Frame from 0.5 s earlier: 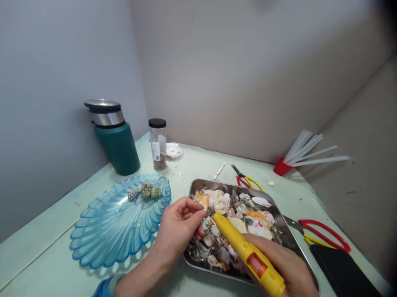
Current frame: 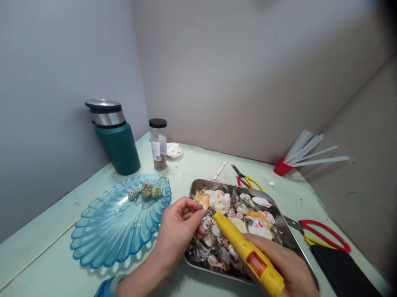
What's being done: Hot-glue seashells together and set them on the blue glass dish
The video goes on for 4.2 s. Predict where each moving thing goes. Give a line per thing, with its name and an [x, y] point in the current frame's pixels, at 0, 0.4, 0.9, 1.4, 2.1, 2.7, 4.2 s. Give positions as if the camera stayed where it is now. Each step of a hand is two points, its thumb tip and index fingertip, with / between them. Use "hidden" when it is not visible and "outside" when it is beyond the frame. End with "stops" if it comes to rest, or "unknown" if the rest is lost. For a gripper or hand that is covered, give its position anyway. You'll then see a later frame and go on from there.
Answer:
yellow hot glue gun: [247, 252] [251, 246] [256, 241] [254, 245] [269, 238] [257, 246] [250, 253]
left hand: [209, 210]/[201, 212] [210, 211]/[202, 212] [209, 215]/[206, 213] [207, 215]/[207, 216] [207, 204]/[201, 206] stops
right hand: [252, 259]/[244, 244] [252, 257]/[246, 240] [252, 253]/[249, 234] [253, 255]/[247, 237] [255, 248]/[255, 232] [256, 256]/[251, 238] [254, 261]/[246, 242]

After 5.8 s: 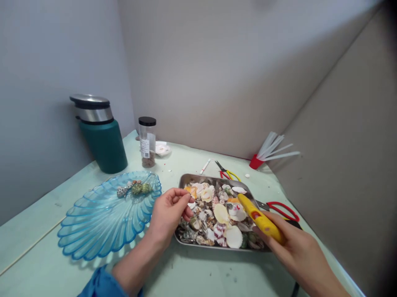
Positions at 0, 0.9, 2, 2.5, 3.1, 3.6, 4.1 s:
small metal hair clip: [192, 195] [192, 197] [202, 199] stops
left hand: [195, 193]/[190, 197] [195, 194]/[190, 197] [203, 197]/[197, 203] [202, 198]/[197, 204] [201, 197]/[196, 197] [204, 199]/[200, 209] [206, 201]/[203, 213]
right hand: [261, 229]/[257, 212] [220, 192]/[223, 200] [213, 208]/[212, 210] [214, 210]/[210, 201] [214, 206]/[213, 198] [209, 210]/[208, 200] [214, 202]/[219, 214]

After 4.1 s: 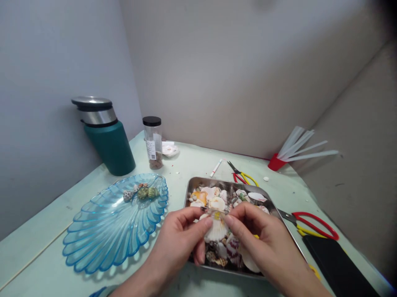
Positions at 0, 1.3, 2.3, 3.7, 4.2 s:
left hand: [216, 216]/[214, 229] [215, 217]/[214, 229] [221, 223]/[217, 223] [211, 212]/[211, 222] [218, 221]/[214, 220]

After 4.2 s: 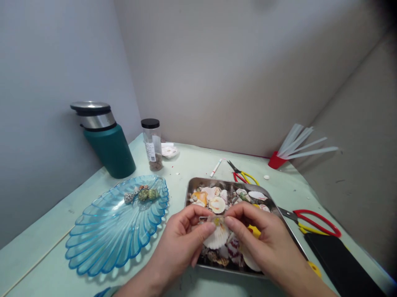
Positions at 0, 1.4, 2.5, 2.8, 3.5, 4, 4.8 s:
right hand: [228, 217]/[229, 229] [230, 224]/[228, 228] [231, 219]/[233, 233] stops

